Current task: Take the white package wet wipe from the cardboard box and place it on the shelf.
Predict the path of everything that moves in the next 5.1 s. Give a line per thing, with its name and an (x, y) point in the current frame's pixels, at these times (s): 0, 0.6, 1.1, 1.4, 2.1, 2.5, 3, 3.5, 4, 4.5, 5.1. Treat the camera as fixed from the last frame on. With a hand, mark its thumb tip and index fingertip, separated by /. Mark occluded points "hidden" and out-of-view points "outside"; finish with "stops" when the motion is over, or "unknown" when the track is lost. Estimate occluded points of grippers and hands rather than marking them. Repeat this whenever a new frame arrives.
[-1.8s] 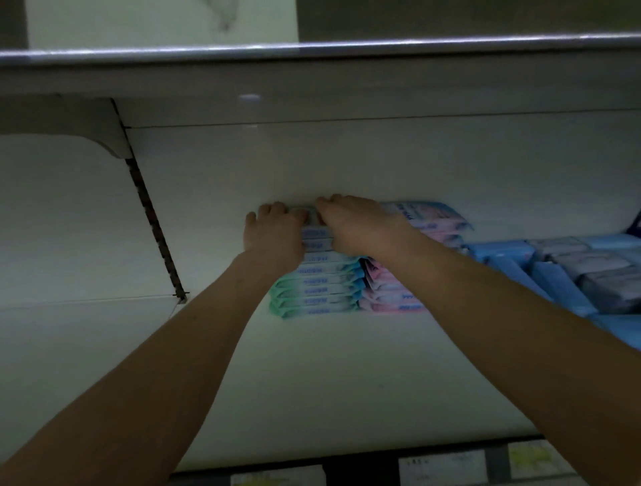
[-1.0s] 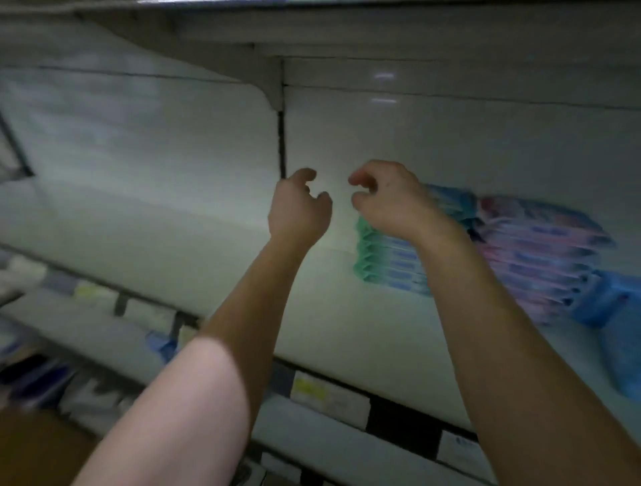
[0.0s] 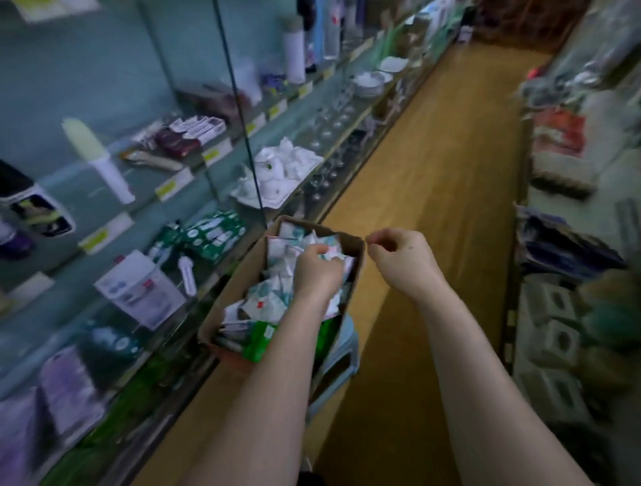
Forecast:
white wet wipe pack with red cross: hidden (312, 292) (312, 292) (315, 296) (319, 290) (316, 285) (348, 252) outside outside hidden hidden
white wet wipe pack with red cross: hidden (267, 299) (267, 299) (265, 293) (277, 298) (273, 291) (304, 256) (551, 237) outside outside outside
left hand: (337, 257)/(331, 246) (258, 287)/(252, 286) (270, 291)/(268, 290) (286, 294)/(285, 290) (275, 285)/(271, 287) (272, 279)/(267, 279) (308, 250)/(303, 249) (581, 238)/(588, 241) outside unknown
right hand: (374, 245)/(363, 243) (305, 279)/(297, 280) (314, 292)/(316, 283) (314, 299)/(333, 276) (326, 284)/(333, 279) (317, 280)/(322, 280) (351, 256)/(353, 247) outside unknown

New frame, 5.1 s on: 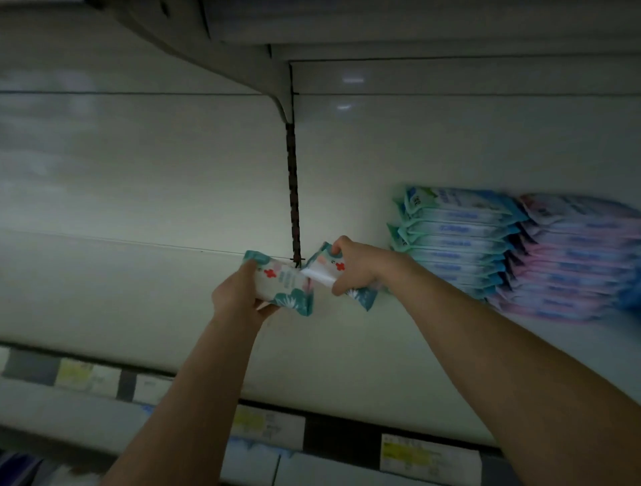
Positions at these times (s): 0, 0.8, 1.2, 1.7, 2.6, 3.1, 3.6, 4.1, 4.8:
white wet wipe pack with red cross: (340, 274) (351, 284) (344, 283) (344, 283) (342, 286) stops
white wet wipe pack with red cross: (280, 284) (326, 259) (343, 255) (343, 257) (342, 272) stops
left hand: (266, 264)/(264, 273) (309, 251)/(310, 248) (329, 254)/(329, 251) (332, 250)/(321, 249) (336, 288)/(339, 255) (316, 288)/(339, 251) (318, 285)/(339, 250) (320, 285)/(340, 251) (324, 285)/(342, 251)
right hand: (335, 293)/(332, 251) (347, 276)/(342, 243) (363, 267)/(359, 245) (374, 268)/(362, 251) (371, 289)/(363, 254) (374, 286)/(365, 258) stops

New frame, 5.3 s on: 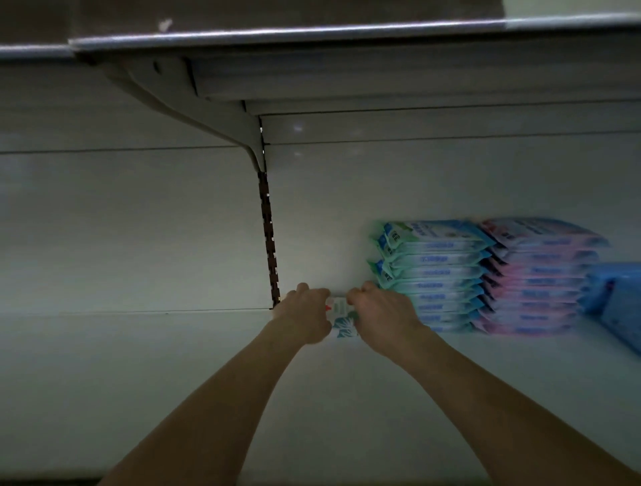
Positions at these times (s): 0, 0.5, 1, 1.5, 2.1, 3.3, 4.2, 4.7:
left hand: (327, 320)/(327, 298) (334, 315)/(331, 304) (334, 306)/(332, 296) (284, 353)/(255, 333) unknown
right hand: (356, 310)/(347, 290) (369, 322)/(359, 313) (364, 310)/(354, 299) (314, 351)/(295, 332) unknown

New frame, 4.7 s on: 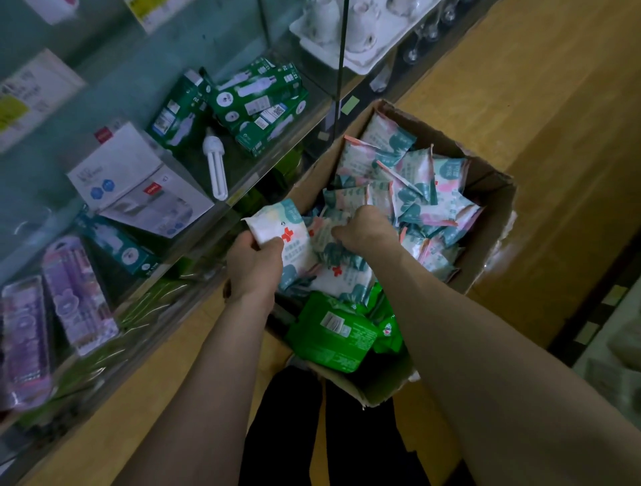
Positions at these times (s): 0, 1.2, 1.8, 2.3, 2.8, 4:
white wet wipe pack with red cross: (283, 241) (556, 284) hidden hidden hidden hidden
white wet wipe pack with red cross: (330, 238) outside hidden hidden hidden hidden
left hand: (276, 239)/(269, 228) (536, 266)/(534, 228) unknown
right hand: (339, 228)/(353, 233) outside unknown

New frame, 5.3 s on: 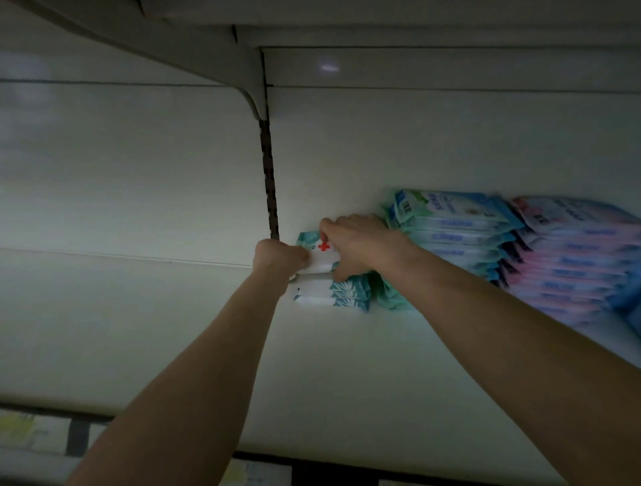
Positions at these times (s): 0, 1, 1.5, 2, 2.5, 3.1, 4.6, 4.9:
white wet wipe pack with red cross: (322, 253) (329, 262) (333, 263) (327, 265) (341, 271) hidden hidden hidden
left hand: (303, 255)/(296, 255) (322, 253)/(316, 267) (335, 256)/(320, 266) (317, 248)/(304, 255) (189, 285)/(192, 290) unknown
right hand: (333, 277)/(327, 236) (351, 250)/(354, 256) (360, 260)/(356, 253) (348, 258)/(347, 254) (224, 279)/(222, 277) unknown

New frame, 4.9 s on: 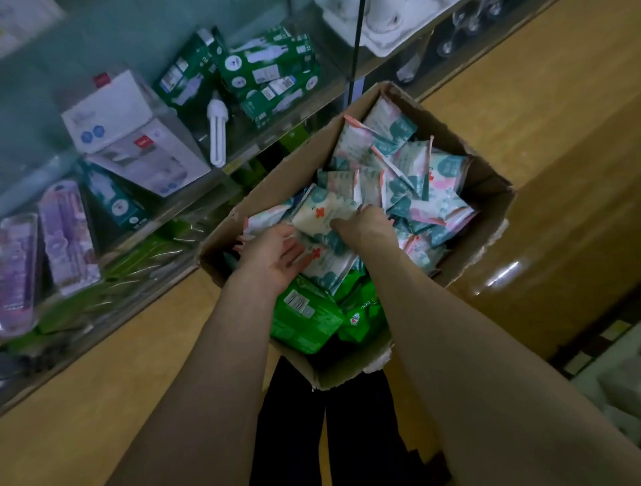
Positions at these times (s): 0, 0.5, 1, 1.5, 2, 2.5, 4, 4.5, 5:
white wet wipe pack with red cross: (324, 215) (309, 205) (283, 209) (308, 188) outside hidden hidden hidden hidden
white wet wipe pack with red cross: hidden hidden (340, 242) (416, 206) outside hidden hidden hidden hidden
left hand: (298, 230)/(299, 229) (309, 208)/(313, 210) (283, 214)/(275, 210) (307, 195)/(299, 187) outside unknown
right hand: (333, 219)/(349, 223) (332, 215)/(336, 229) (320, 258)/(333, 269) (420, 224)/(429, 223) outside unknown

